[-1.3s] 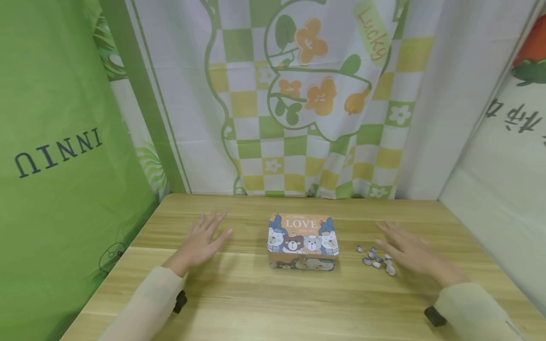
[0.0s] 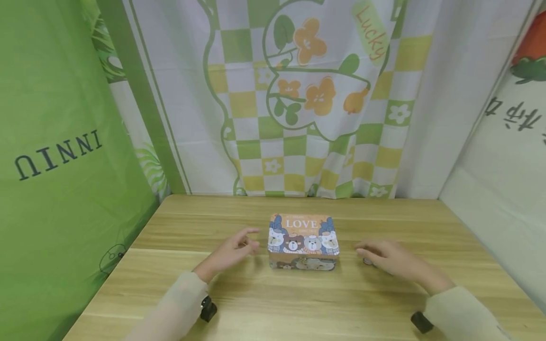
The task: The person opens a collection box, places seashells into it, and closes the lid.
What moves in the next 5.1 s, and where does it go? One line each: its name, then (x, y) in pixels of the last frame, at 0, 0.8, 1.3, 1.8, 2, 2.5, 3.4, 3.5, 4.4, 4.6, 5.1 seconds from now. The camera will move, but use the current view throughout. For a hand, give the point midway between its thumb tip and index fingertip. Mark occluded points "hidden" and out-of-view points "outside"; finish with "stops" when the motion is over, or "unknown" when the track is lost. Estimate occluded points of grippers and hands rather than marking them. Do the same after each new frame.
left hand: (266, 235) (278, 237) (278, 236) (278, 237) (277, 237) (277, 238) (276, 232) (276, 230) (277, 229) stops
right hand: (361, 248) (336, 268) (319, 268) (316, 270) (315, 271) (310, 271) (310, 263) (310, 262) (318, 250) (330, 246) (344, 226)

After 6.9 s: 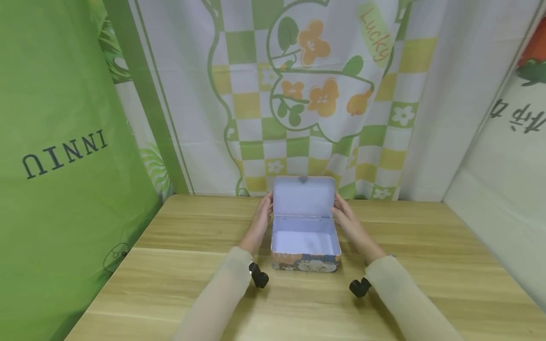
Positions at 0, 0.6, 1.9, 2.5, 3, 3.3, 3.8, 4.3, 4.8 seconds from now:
left hand: (276, 194) (280, 200) (281, 215) (283, 235) stops
right hand: (339, 198) (335, 203) (335, 213) (341, 216) (349, 229) (355, 239) (361, 247) (361, 248) (362, 244)

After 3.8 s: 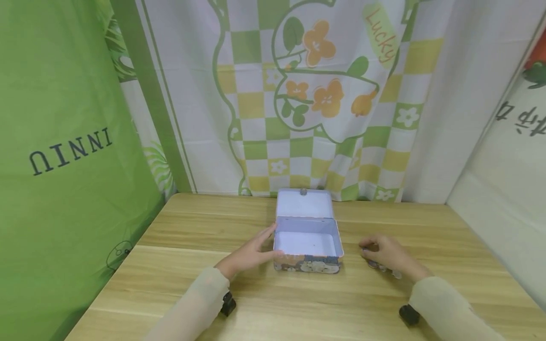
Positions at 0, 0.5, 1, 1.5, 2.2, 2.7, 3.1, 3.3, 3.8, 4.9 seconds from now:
small purple-white seashell: (363, 249) (364, 249) (362, 246) (359, 233) (328, 228) (303, 230) (290, 237) (289, 237) hidden hidden
right hand: (363, 248) (364, 250) (365, 245) (359, 234) (331, 228) (305, 232) (294, 237) (293, 238) (294, 239) (333, 236)

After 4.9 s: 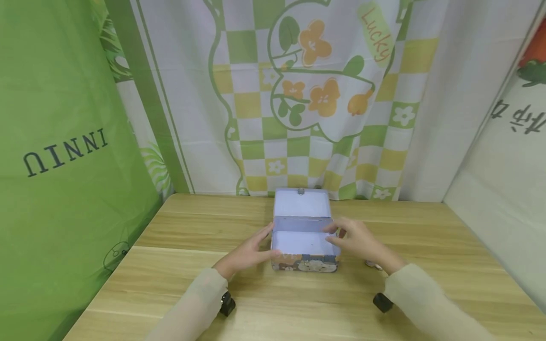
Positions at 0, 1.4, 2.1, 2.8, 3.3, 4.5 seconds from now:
small purple-white seashell: hidden (373, 257) (373, 256) (370, 242) (354, 231) (294, 229)
right hand: (330, 235) (375, 257) (373, 255) (371, 241) (355, 231) (298, 230)

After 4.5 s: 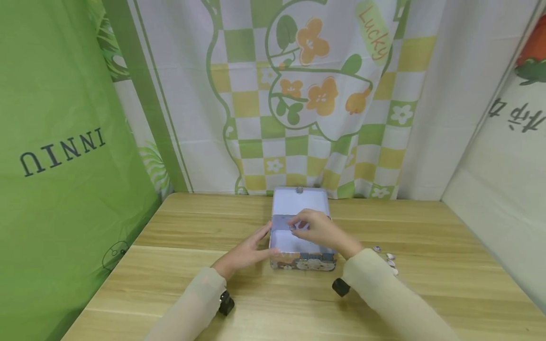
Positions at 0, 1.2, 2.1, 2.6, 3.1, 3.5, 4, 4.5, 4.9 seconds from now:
small purple-white seashell: (293, 227) hidden hidden (297, 250) stops
small purple-white seashell: (367, 262) (367, 262) (367, 262) (367, 262) (367, 262) (367, 262) (366, 261) (367, 260) (365, 250)
right hand: (296, 228) (290, 236) (297, 234) (322, 233) (351, 239) (362, 251) (366, 260) (366, 259) (365, 251)

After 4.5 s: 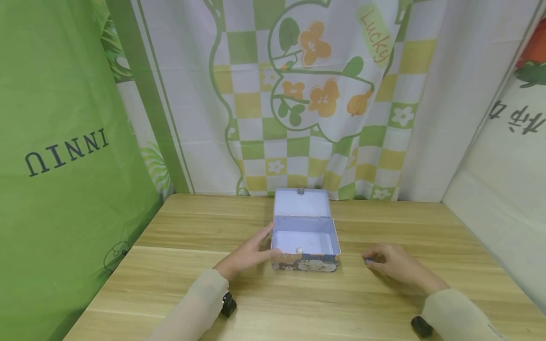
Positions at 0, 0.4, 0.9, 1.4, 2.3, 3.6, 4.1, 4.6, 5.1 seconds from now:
small purple-white seashell: (369, 260) (366, 251) (361, 240) (340, 232) (295, 231) hidden (309, 247) stops
right hand: (368, 260) (367, 252) (362, 240) (342, 234) (298, 232) (296, 234) (313, 233) (339, 235) (364, 240)

